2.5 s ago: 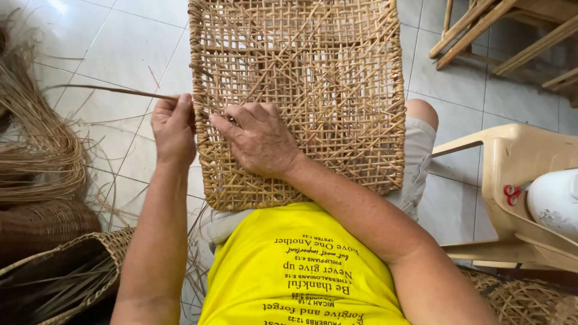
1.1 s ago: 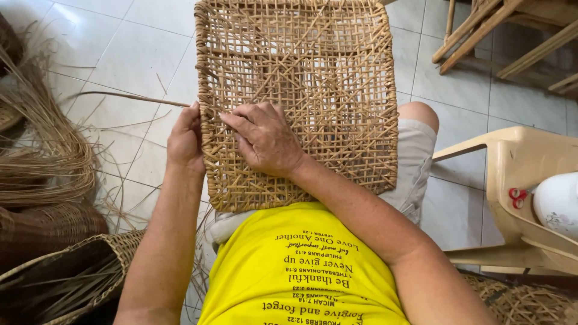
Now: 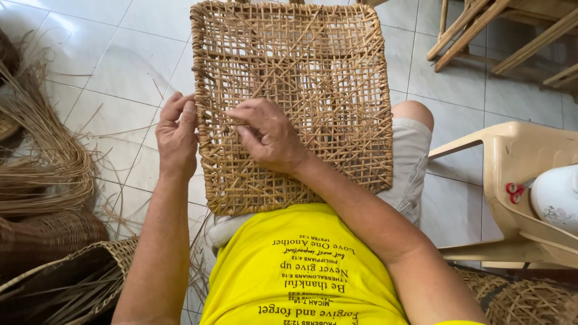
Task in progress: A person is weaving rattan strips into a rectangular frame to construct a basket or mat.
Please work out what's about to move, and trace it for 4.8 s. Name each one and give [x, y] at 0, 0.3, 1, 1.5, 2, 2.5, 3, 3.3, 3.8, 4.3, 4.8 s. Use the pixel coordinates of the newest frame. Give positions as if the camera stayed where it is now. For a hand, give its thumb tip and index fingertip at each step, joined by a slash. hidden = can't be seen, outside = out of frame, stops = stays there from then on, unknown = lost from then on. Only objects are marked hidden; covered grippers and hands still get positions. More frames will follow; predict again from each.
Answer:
rectangular woven rattan panel: [293, 105] [293, 107] [293, 103] [288, 107] [293, 102] [326, 128] [290, 116] [289, 110] [284, 108] [274, 108] [279, 106]
thin rattan strip: [190, 97] hidden hidden hidden hidden [302, 107] [276, 100] [281, 103] [268, 119] [260, 190] [260, 175]
left hand: [187, 105]/[194, 101] [196, 107]/[211, 107] [188, 104]/[202, 108] [193, 101]/[200, 109] [210, 116]/[207, 97] [298, 239]/[326, 223] [301, 202]/[309, 183] [311, 195]/[316, 180] [296, 169]/[289, 138] [287, 165]/[289, 158] [287, 153]/[287, 149]
right hand: [243, 127]/[227, 113] [321, 81]/[325, 56] [341, 78]/[370, 50] [338, 81]/[366, 55] [375, 56]/[391, 47] outside [400, 179]/[334, 151] [331, 189]/[323, 175] [307, 196]/[305, 173] [304, 194]/[304, 167] [303, 192]/[305, 162]

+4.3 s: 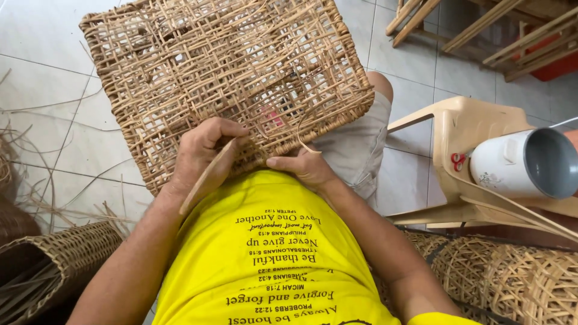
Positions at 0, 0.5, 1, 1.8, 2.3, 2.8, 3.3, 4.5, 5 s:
thin rattan strip: [215, 165] [214, 149] [227, 125] [215, 118] [217, 90] [206, 83] [201, 87] [245, 186] [244, 184]
left hand: [245, 137]/[246, 130] [244, 124]/[244, 120] [226, 126]/[231, 118] [226, 126]/[233, 116] [210, 82]/[213, 79] [205, 82]/[191, 57] [192, 89]/[203, 70] [236, 177]/[247, 171] [234, 174]/[242, 168]
right hand: [265, 168]/[264, 140] [263, 167]/[265, 135] [264, 165]/[264, 144] [267, 164]/[264, 147] [273, 168]/[269, 151] [263, 160]/[260, 157] [264, 160]/[263, 162] [264, 168]/[259, 149] [263, 164]/[257, 150]

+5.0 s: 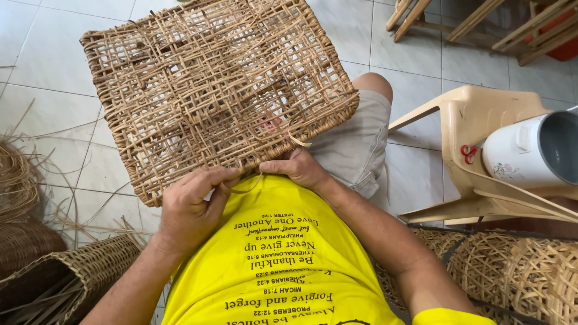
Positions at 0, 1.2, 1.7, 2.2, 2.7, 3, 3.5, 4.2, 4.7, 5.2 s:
rectangular woven rattan panel: [219, 91] [223, 107] [230, 84] [230, 82] [229, 83] [227, 83] stops
thin rattan strip: [240, 190] [250, 203] [257, 204] [260, 204] [262, 199] [262, 195] [257, 184] [220, 144] [203, 117] [188, 102]
left hand: [230, 181]/[236, 175] [240, 194]/[245, 187] [248, 195]/[253, 191] [256, 198]/[258, 193] [258, 195]/[256, 189] [257, 189]/[254, 178] [224, 168]/[228, 144] [190, 96]/[187, 96] [226, 145]/[239, 120] [239, 144]/[234, 134]
right hand: [261, 169]/[255, 155] [263, 174]/[270, 179] [272, 171]/[266, 153] [276, 169]/[270, 156] [270, 168]/[265, 155] [266, 170]/[260, 153] [263, 168]/[256, 148] [278, 173]/[273, 156] [263, 164]/[262, 164] [265, 166]/[260, 144]

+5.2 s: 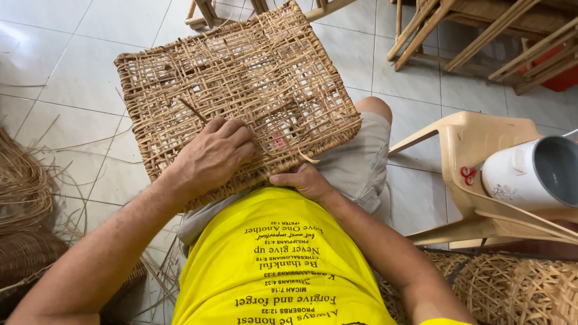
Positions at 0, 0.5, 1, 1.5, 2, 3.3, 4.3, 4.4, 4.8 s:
thin rattan strip: [206, 120] [200, 124] [202, 128] [221, 125] [230, 117] [243, 163] [247, 157] [241, 156] [230, 142]
left hand: [250, 160]/[245, 150] [256, 155]/[243, 149] [259, 153]/[246, 149] [187, 129]/[215, 114] [215, 116]/[223, 114] [232, 172]/[235, 168] [244, 172]/[237, 168] [239, 162]/[233, 158] [210, 162]/[208, 159]
right hand: [273, 181]/[268, 161] [270, 183]/[268, 156] [266, 178]/[266, 159] [265, 177]/[269, 177] [269, 182]/[270, 164] [263, 182]/[262, 162] [265, 182]/[264, 164] [264, 182]/[263, 163] [270, 183]/[269, 166]

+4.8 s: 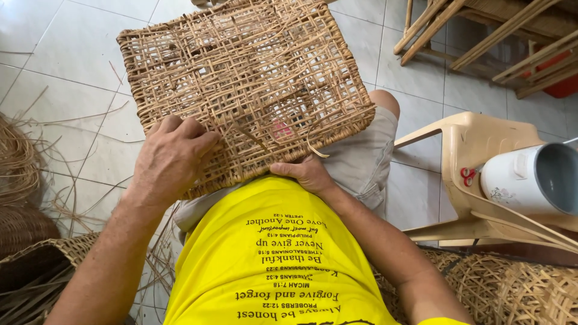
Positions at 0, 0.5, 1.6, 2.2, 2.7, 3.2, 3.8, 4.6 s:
thin rattan strip: [237, 127] [256, 148] [251, 158] [261, 162] [260, 162] [260, 164] [258, 152] [261, 160]
left hand: [215, 147]/[213, 143] [250, 161]/[259, 147] [240, 158]/[247, 155] [247, 168]/[248, 164] [245, 166]/[243, 166] [246, 166]/[246, 167] [249, 156]/[247, 154] [245, 163]/[245, 165]

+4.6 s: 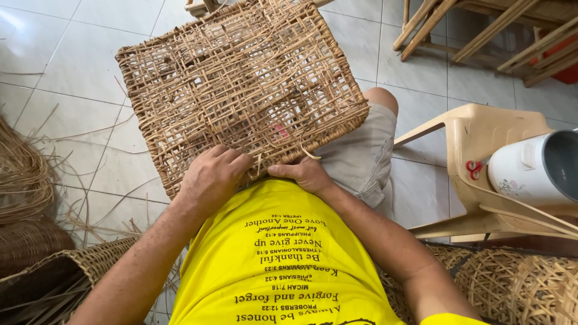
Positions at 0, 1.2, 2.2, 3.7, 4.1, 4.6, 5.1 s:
thin rattan strip: [258, 163] [253, 151] [304, 139] [260, 152] [259, 153] [260, 150] [263, 154]
left hand: [243, 166]/[243, 169] [246, 164]/[240, 158] [246, 163]/[248, 153] [247, 167]/[235, 167] [247, 168]/[245, 165] [250, 158]/[249, 159] [248, 156]/[244, 161]

